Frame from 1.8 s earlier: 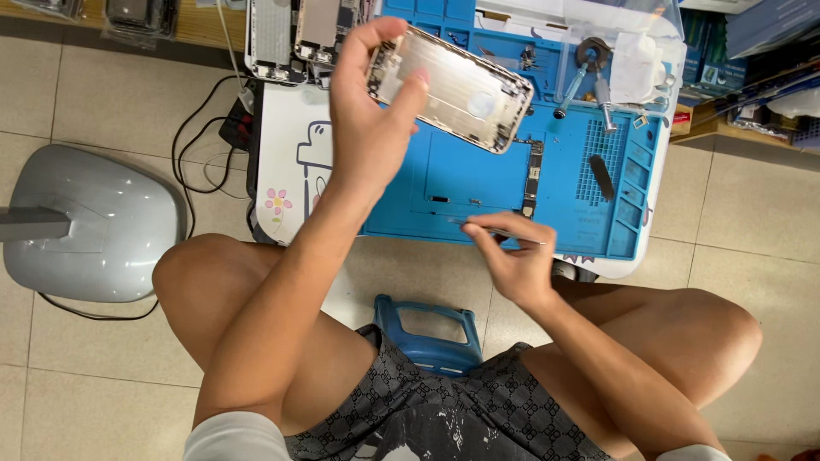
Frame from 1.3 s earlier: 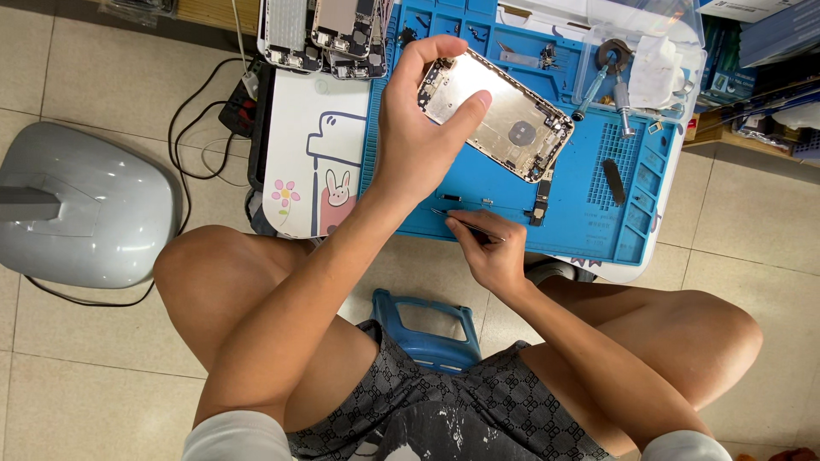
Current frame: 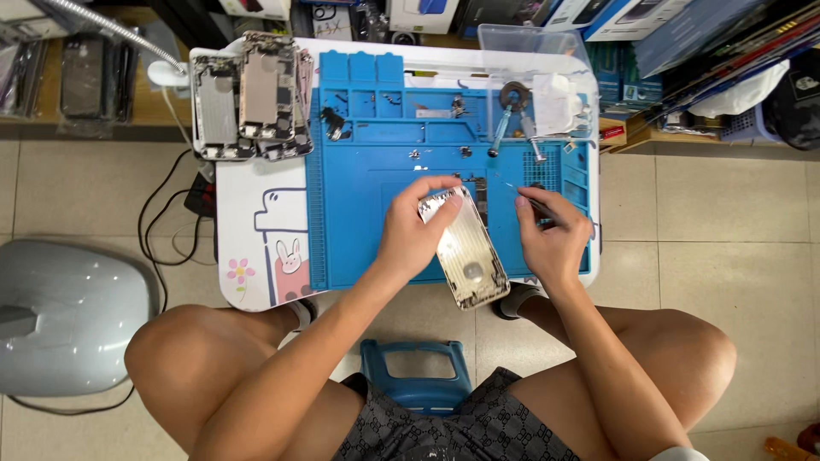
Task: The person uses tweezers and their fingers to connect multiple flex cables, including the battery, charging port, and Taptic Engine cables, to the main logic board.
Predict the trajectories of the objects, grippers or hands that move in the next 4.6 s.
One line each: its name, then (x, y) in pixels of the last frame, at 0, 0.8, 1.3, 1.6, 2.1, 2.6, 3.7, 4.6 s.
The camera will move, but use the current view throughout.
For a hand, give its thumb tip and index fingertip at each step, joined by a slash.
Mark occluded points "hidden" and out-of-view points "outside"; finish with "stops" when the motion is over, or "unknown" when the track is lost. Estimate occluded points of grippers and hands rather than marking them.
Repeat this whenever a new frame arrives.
open phone back housing: (464, 248) (469, 261) (462, 256) (427, 240) (388, 206) (436, 208) (431, 204) (431, 202)
silver precision screwdriver: (529, 132) (529, 132) (534, 134) (565, 133) (560, 161) (508, 204) (491, 223) (479, 236)
left hand: (457, 199)/(461, 181) (479, 215)/(486, 193) (473, 213)/(473, 190) (440, 196)/(435, 179) (411, 190)/(419, 163) (450, 219)/(471, 188) (447, 213)/(455, 177) (448, 214)/(458, 177)
right hand: (524, 196)/(520, 192) (534, 185)/(545, 180) (529, 149)/(532, 129) (560, 124)/(559, 120) (578, 149)/(566, 152) (504, 195)/(509, 200) (477, 223)/(486, 214) (465, 228)/(471, 228)

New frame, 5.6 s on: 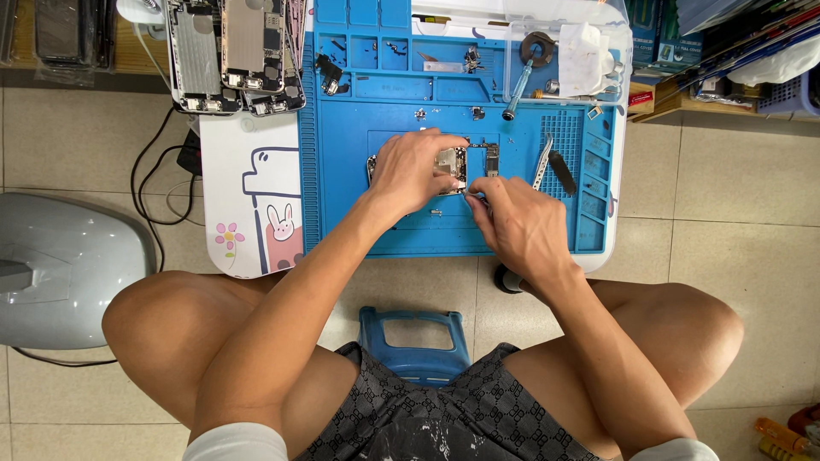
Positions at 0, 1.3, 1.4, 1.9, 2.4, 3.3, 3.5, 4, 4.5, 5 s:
silver precision screwdriver: (482, 199) (468, 200) (469, 204) (471, 200) (474, 203) (478, 204) (481, 205) (481, 207) (508, 195) (583, 95)
right hand: (474, 196)/(476, 190) (467, 204)/(470, 199) (463, 203)/(470, 200) (475, 202)/(470, 192) (475, 206)/(470, 189) (471, 200)/(477, 185) (473, 203)/(474, 189) (473, 205)/(474, 192) (486, 185)/(500, 183) (579, 92)/(587, 77)

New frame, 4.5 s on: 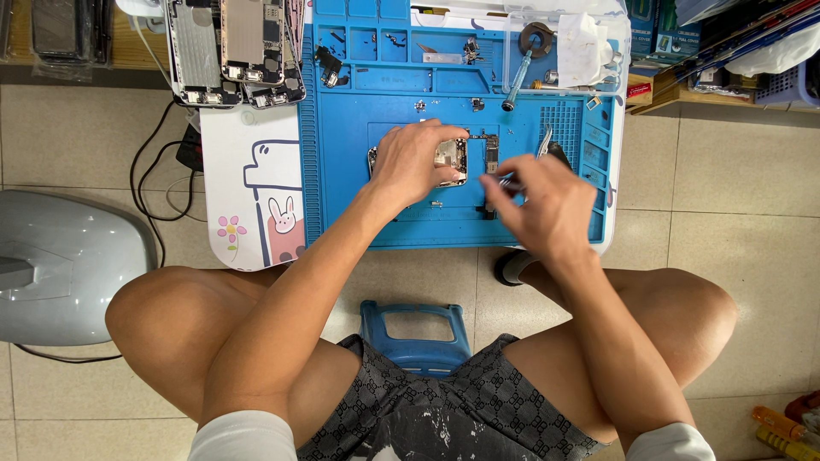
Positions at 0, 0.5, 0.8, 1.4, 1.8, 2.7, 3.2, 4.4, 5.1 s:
open phone back housing: (436, 160) (440, 157) (436, 158) (437, 163) (421, 165) stops
curved metal tweezers: (543, 146) (543, 146) (543, 146) (543, 146) (543, 146) (578, 160) (573, 158) (567, 175) (499, 188)
silver precision screwdriver: (507, 184) (581, 84) (558, 68) (547, 75) (548, 81) stops
left hand: (454, 176)/(466, 133) (455, 178)/(463, 130) (456, 176)/(461, 127) (453, 177)/(452, 141) (456, 175)/(464, 150) (447, 214)/(454, 181) (451, 215)/(458, 179) (447, 213)/(450, 179) (451, 211)/(451, 181)
right hand: (485, 174)/(499, 171) (577, 80)/(586, 65) (554, 67)/(567, 52) (542, 80)/(559, 63) (544, 130)/(550, 128) (538, 177)/(533, 171) (544, 176)/(541, 170) (531, 172)/(531, 175) (488, 187)/(482, 179)

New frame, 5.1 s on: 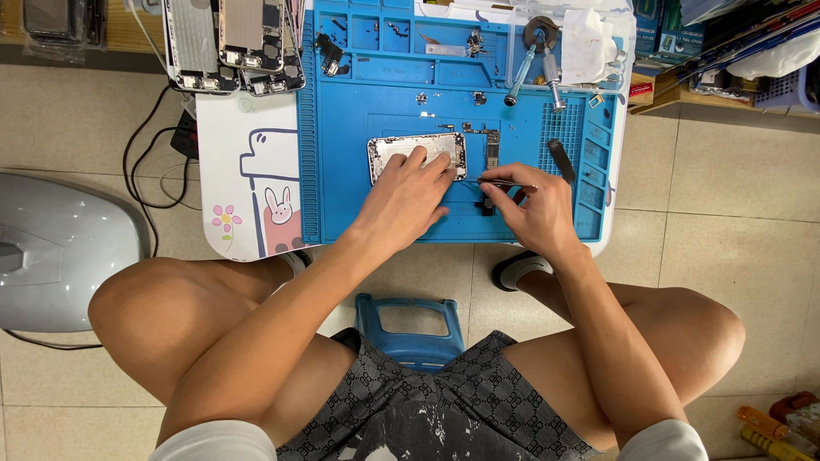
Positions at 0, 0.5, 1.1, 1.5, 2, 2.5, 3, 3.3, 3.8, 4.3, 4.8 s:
open phone back housing: (416, 156) (416, 156) (415, 156) (417, 157) (416, 156) (416, 157) (417, 156) (419, 155) (439, 157) stops
curved metal tweezers: (504, 183) (500, 182) (499, 181) (499, 179) (501, 172) (503, 170) (506, 171) (514, 162) (525, 160) (541, 160) (551, 181)
left hand: (450, 206)/(451, 175) (449, 208)/(453, 178) (454, 203)/(457, 172) (445, 206)/(453, 177) (449, 202)/(456, 175) (455, 204)/(458, 171) (446, 207)/(451, 180) (443, 196)/(448, 176) (461, 170)/(457, 176) (466, 162)/(469, 169) (473, 159)/(477, 165)
right hand: (488, 183)/(483, 174) (485, 181)/(480, 175) (485, 180)/(480, 175) (484, 179)/(479, 173) (485, 173)/(481, 167) (486, 174)/(479, 167) (485, 172)/(481, 165) (490, 166)/(484, 160) (500, 167)/(493, 165) (512, 166)/(506, 160) (515, 174)/(513, 174)

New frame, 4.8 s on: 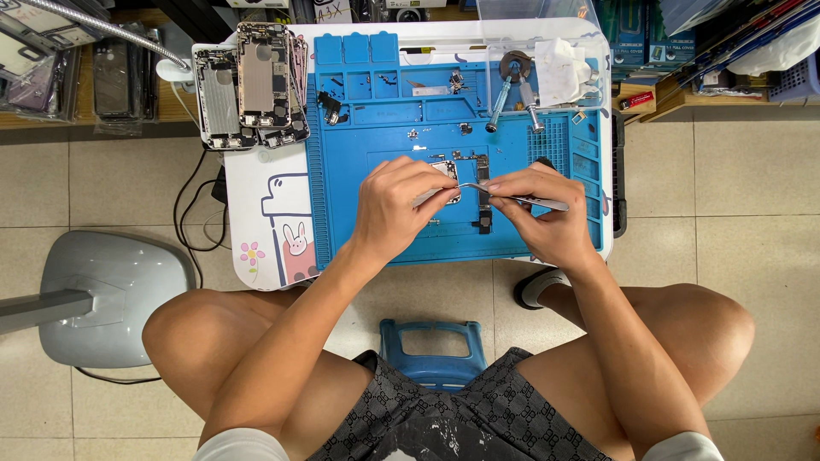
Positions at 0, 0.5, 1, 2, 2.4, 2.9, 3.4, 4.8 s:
open phone back housing: (436, 177) (436, 177) (436, 177) (436, 177) (436, 177) (399, 196) stops
curved metal tweezers: (519, 196) (518, 198) (513, 204) (507, 199) (507, 199) (511, 203) (423, 249) (414, 249)
left hand: (451, 183)/(455, 188) (454, 183)/(459, 186) (461, 188)/(462, 184) (455, 190)/(458, 184) (455, 191)/(457, 185) (422, 174)/(425, 156) (382, 220)/(387, 190) (378, 223)/(390, 180)
right hand: (489, 193)/(485, 193) (486, 193)/(483, 196) (486, 195)/(479, 198) (478, 194)/(473, 195) (480, 192)/(474, 196) (472, 204)/(470, 196) (412, 250)/(401, 244) (397, 246)/(391, 243)

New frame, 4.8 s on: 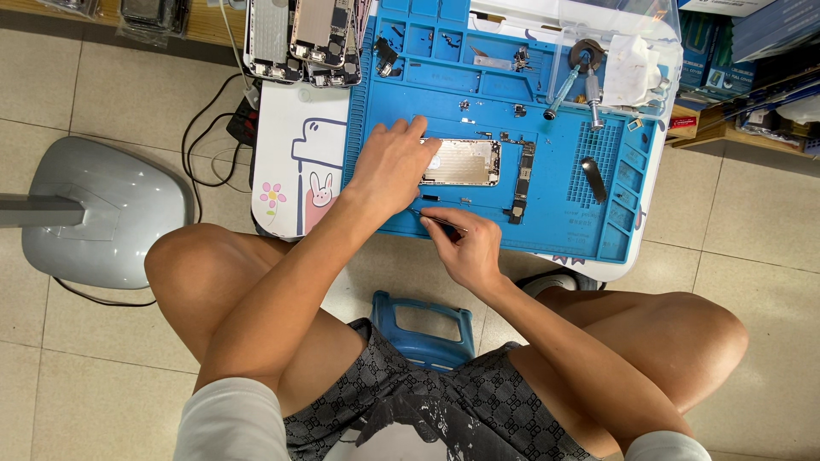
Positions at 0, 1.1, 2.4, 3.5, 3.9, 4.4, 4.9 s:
curved metal tweezers: (445, 223) (449, 224) (536, 177) (529, 179) (534, 176) (535, 180) (557, 182)
left hand: (408, 189)/(431, 147) (408, 192)/(432, 148) (449, 176)/(455, 156) (464, 202)/(477, 180) (469, 189)/(477, 178) (472, 198)/(474, 175) (504, 158)/(512, 153)
right hand: (427, 217)/(422, 212) (434, 217)/(429, 212) (516, 172)/(513, 167) (518, 177)/(510, 175) (523, 181)/(515, 173) (522, 178)/(514, 170) (529, 173)/(523, 167)

